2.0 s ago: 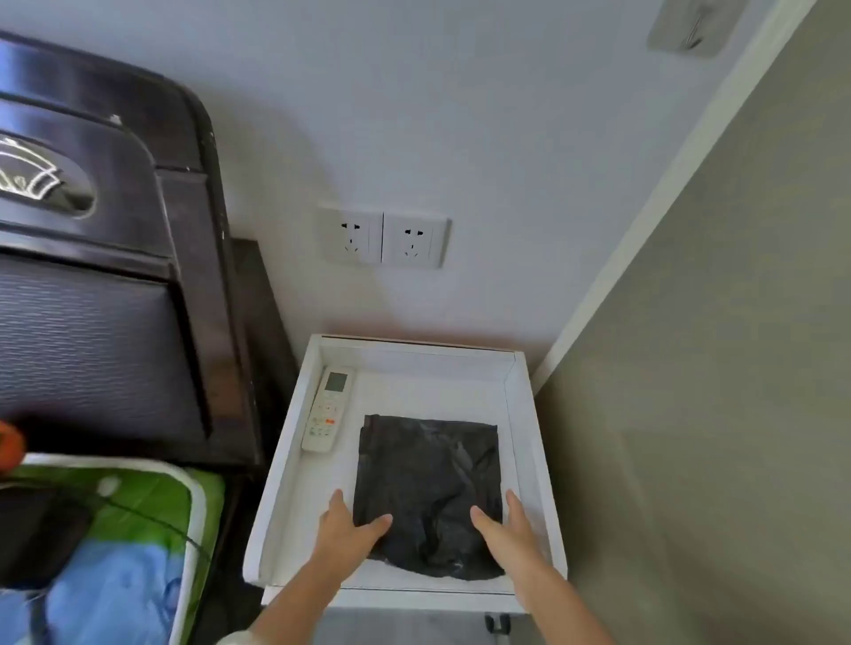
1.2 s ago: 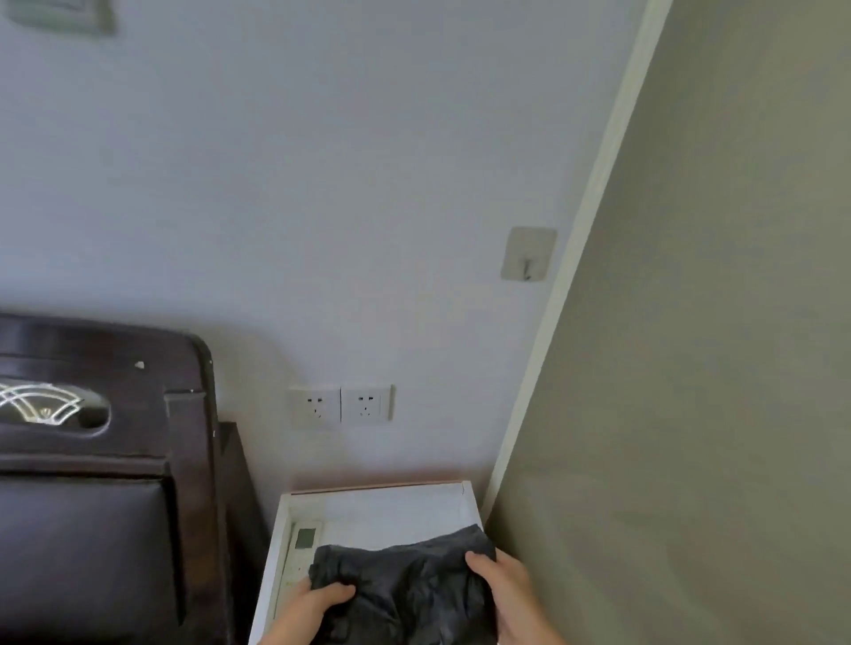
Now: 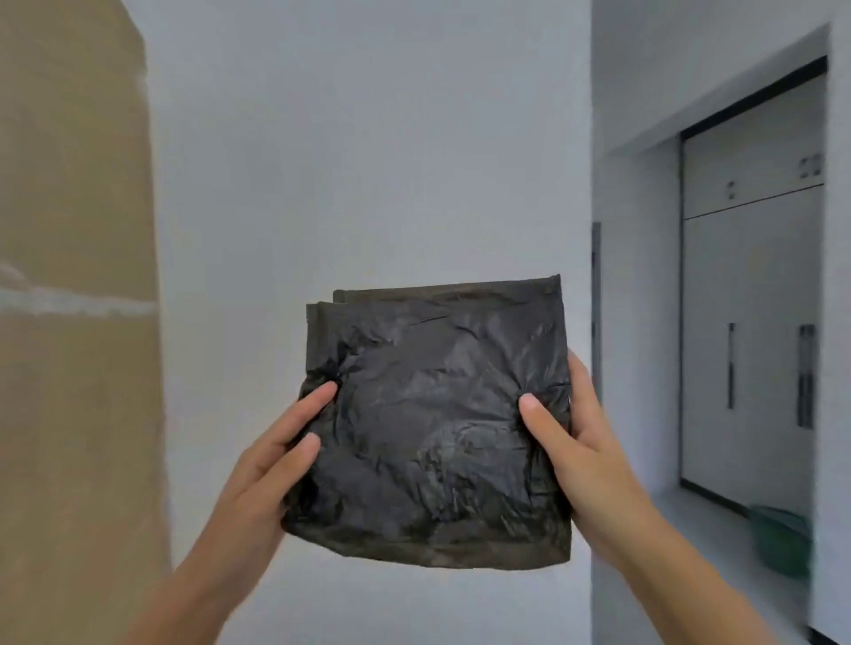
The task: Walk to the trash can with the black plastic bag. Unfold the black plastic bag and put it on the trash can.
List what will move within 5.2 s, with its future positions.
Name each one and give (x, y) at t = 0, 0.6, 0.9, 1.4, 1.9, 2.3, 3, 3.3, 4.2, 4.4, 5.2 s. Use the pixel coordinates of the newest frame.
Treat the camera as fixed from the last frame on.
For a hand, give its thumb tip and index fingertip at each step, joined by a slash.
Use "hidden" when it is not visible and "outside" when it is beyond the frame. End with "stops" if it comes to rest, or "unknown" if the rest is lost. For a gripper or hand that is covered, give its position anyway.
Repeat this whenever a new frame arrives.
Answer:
black plastic bag: (436, 426) (795, 398) (775, 377) (764, 370) (727, 362) (735, 368) (771, 382) (787, 383) (766, 399) (768, 402) (788, 417)
left hand: (313, 447)/(337, 394) (717, 399)/(726, 376) (715, 376)/(723, 359) (724, 367)/(728, 357) (697, 353)/(688, 345) (710, 360)/(716, 360) (754, 368)/(755, 368) (756, 372)/(759, 373) (768, 378)/(772, 379) (747, 388)/(746, 390) (789, 412)/(788, 413)
right hand: (522, 389)/(537, 330) outside (824, 369)/(828, 352) (797, 364)/(798, 357) (748, 356)/(749, 353) (756, 364)/(769, 361) (783, 369)/(779, 374) (803, 374)/(807, 380) (785, 410)/(783, 413) (795, 407)/(794, 404) (801, 417)/(797, 416)

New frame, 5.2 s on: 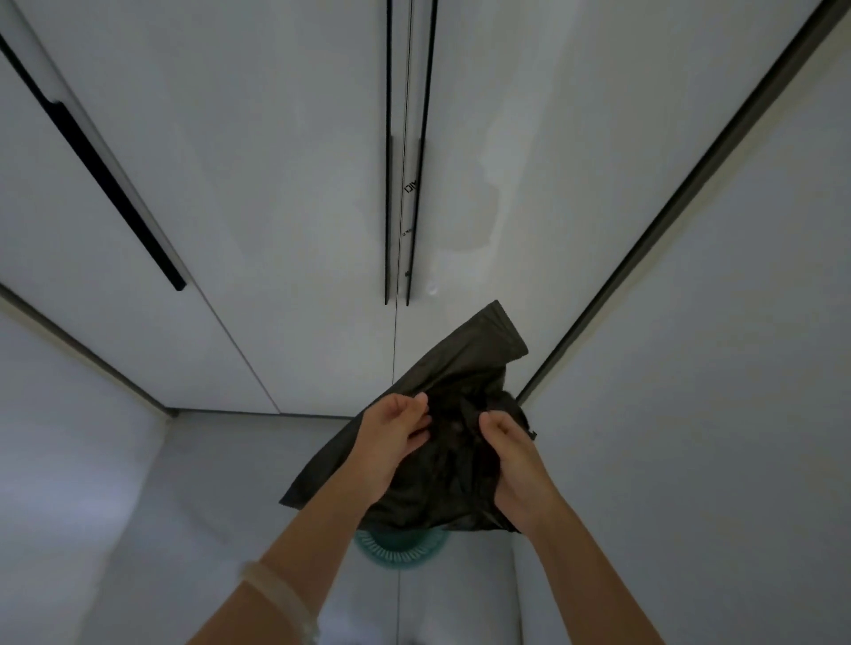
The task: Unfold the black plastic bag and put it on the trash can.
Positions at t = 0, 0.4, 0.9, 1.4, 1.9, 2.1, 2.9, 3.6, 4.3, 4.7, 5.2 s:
black plastic bag: (445, 446) (448, 477) (426, 484) (409, 458) (410, 531) (418, 517) (402, 506) (411, 496) (405, 501) (403, 502) (401, 495)
left hand: (426, 394)/(430, 410) (459, 406)/(470, 418) (450, 415)/(439, 433) (344, 436)/(330, 434) (332, 501)/(338, 487) (339, 510)/(340, 496) (347, 512)/(346, 514) (366, 464)/(370, 472) (356, 478)/(347, 494) (351, 500)/(337, 516) (354, 535)/(355, 533)
right hand: (478, 415)/(473, 429) (470, 441)/(462, 428) (494, 426)/(487, 436) (509, 407)/(514, 395) (489, 534)/(483, 525) (492, 507)/(486, 494) (445, 500)/(445, 493) (442, 494)/(447, 482) (449, 491)/(452, 500) (454, 505)/(456, 525) (454, 539)/(455, 535)

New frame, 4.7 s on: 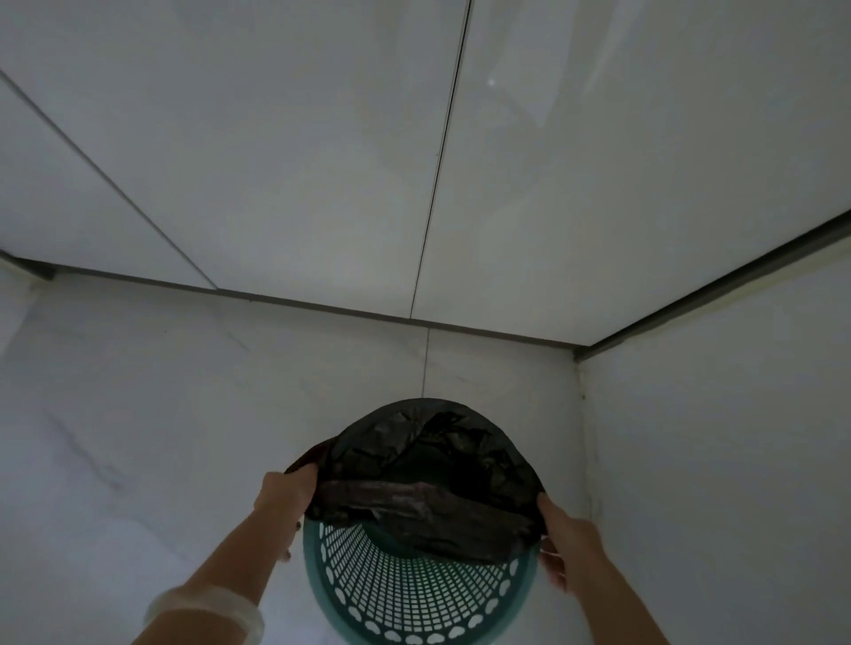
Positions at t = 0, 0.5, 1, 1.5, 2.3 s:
black plastic bag: (425, 479) (422, 462) (435, 451) (437, 454) (431, 461)
left hand: (322, 466)/(294, 487) (322, 535)/(325, 528) (314, 535)/(329, 521) (345, 505)/(343, 517) (360, 549)/(356, 554)
right hand: (531, 497)/(531, 537) (526, 562)/(522, 547) (469, 575)/(465, 551) (450, 557)/(436, 580) (447, 573)/(442, 564)

